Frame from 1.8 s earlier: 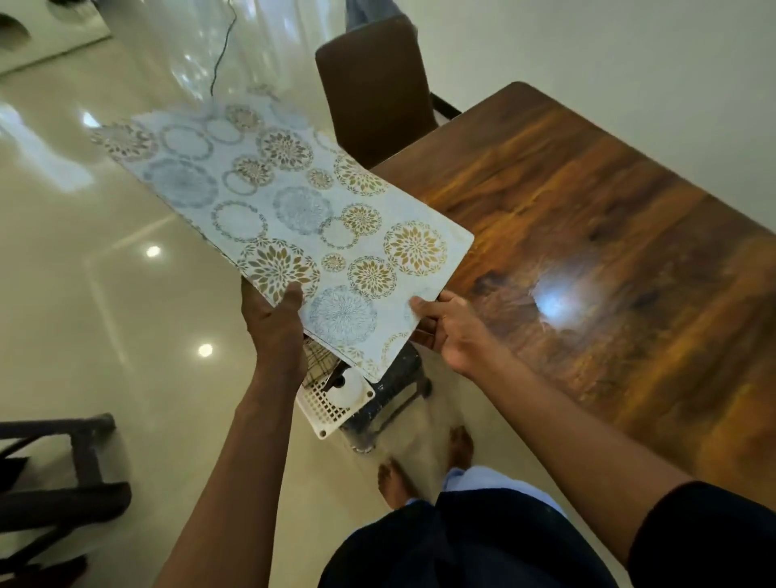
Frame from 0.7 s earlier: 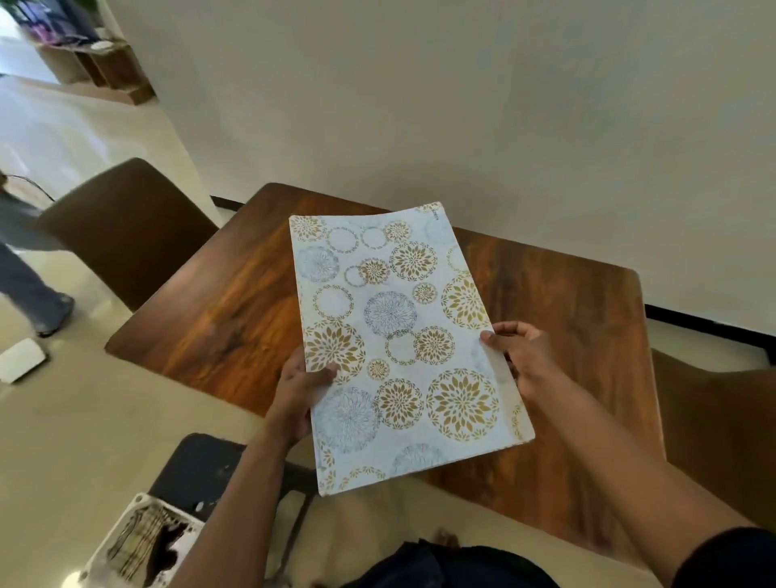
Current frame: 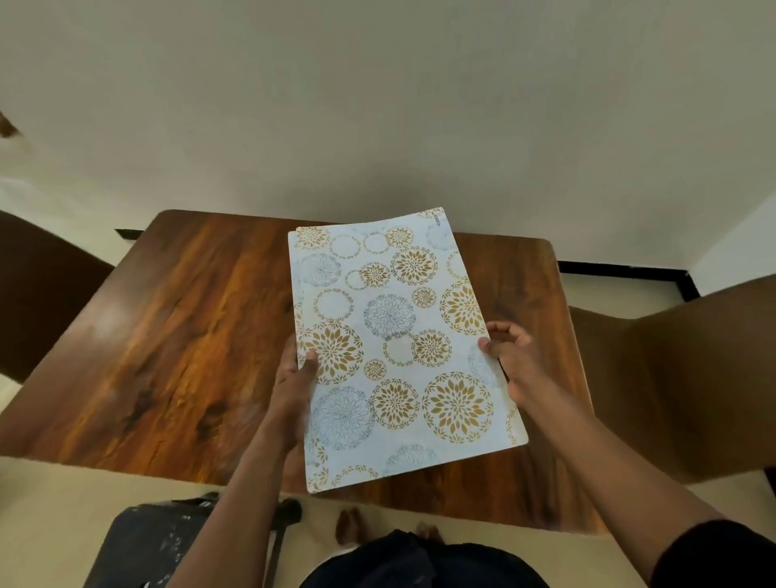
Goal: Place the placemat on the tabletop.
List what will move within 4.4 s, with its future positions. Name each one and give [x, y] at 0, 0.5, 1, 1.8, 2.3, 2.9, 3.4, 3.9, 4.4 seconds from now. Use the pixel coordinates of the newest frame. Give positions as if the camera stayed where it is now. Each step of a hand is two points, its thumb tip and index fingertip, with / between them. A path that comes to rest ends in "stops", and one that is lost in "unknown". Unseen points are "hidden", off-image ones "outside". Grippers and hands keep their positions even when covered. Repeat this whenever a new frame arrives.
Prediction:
white floral patterned placemat: [392, 321] [426, 327] [488, 349] [534, 352] [514, 348] [506, 347] stops
white floral patterned placemat: hidden [339, 306] [384, 312] [393, 319] [423, 339] [421, 345] [426, 347] [431, 352] [436, 354]
left hand: [315, 354]/[312, 336] [328, 327]/[336, 315] [319, 319]/[333, 305] [325, 333]/[332, 316] [356, 350]/[362, 334] [354, 357]/[359, 340] [359, 360]/[364, 343] [366, 361]/[372, 344] [370, 362]/[376, 344]
right hand: [479, 345]/[484, 334] [508, 367]/[511, 353] [565, 408]/[564, 391] [628, 394]/[623, 380] [590, 387]/[584, 371] [578, 381]/[578, 374] [578, 386]/[578, 385] [579, 390]/[577, 383] [579, 383]/[578, 377]

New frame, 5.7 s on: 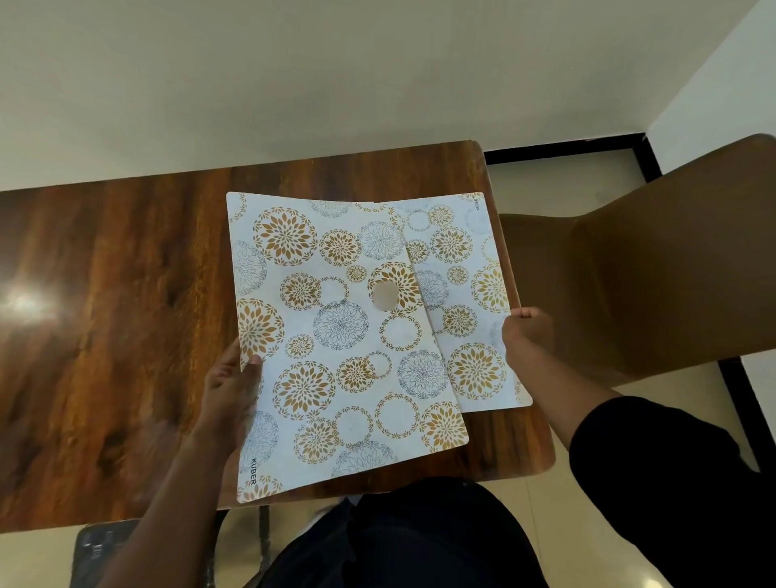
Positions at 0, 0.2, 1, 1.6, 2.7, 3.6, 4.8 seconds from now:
white floral patterned placemat: [430, 292] [430, 291] [431, 292] [433, 292] [432, 292] [430, 291] [424, 274]
white floral patterned placemat: [341, 329] [340, 328] [341, 331] [342, 334] [342, 339] stops
left hand: [258, 364]/[264, 339] [256, 362]/[262, 338] [258, 365]/[263, 340] [259, 368]/[264, 345] [257, 372]/[264, 347] [250, 377]/[258, 353] [260, 385]/[264, 356]
right hand: [514, 323]/[509, 313] [513, 322]/[509, 313] [514, 324]/[510, 314] [516, 323]/[516, 314] [434, 416]/[457, 352] [435, 420]/[458, 353] [445, 325]/[437, 337]

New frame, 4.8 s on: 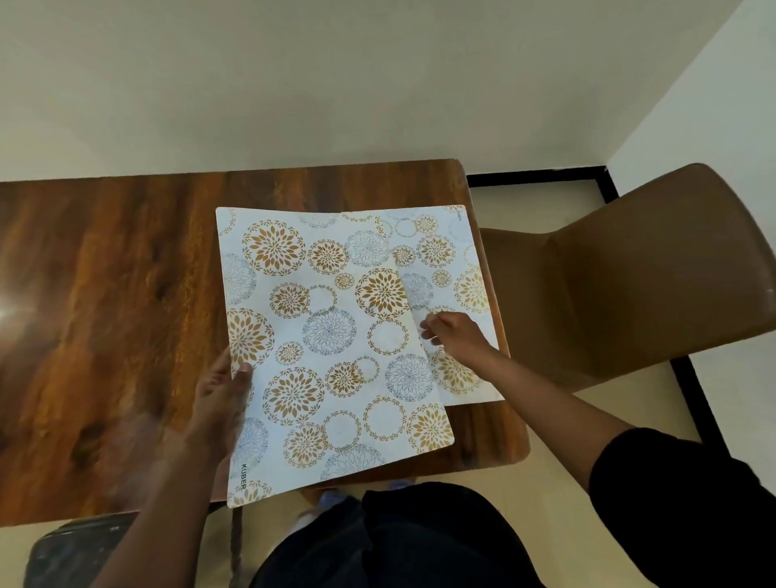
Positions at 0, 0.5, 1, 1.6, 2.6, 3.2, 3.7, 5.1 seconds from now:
white floral patterned placemat: [329, 335] [288, 334] [172, 333] [21, 328] outside stops
left hand: [251, 372]/[256, 344] [207, 382]/[211, 354] [58, 378]/[68, 364] outside [12, 411]/outside [20, 411]/outside [29, 411]/outside [33, 410]/outside
right hand: [430, 319]/[422, 331] [360, 307]/[361, 293] [261, 314]/[256, 299] [125, 314]/[106, 300] [30, 334]/[48, 319] [65, 318]/[53, 276] [64, 320]/[48, 277] [69, 321]/[46, 277]

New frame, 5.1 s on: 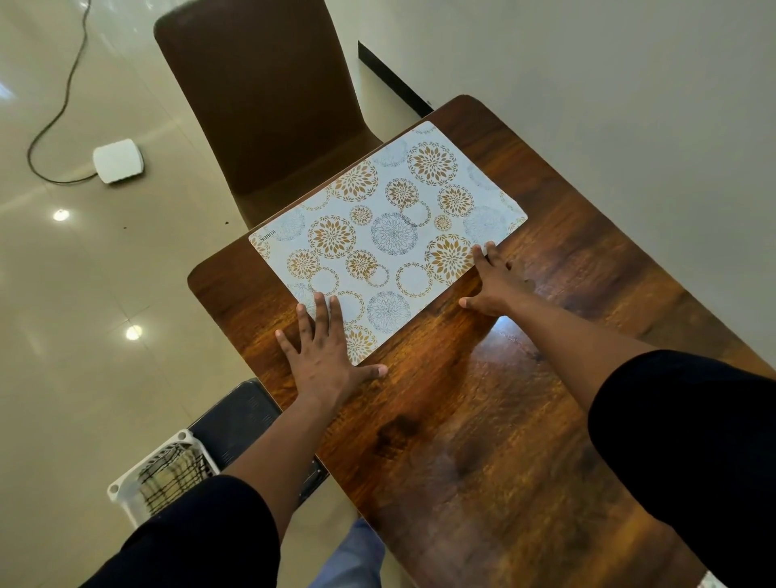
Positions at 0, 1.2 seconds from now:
left hand: [391, 365]/[329, 297] [386, 334]/[332, 293]

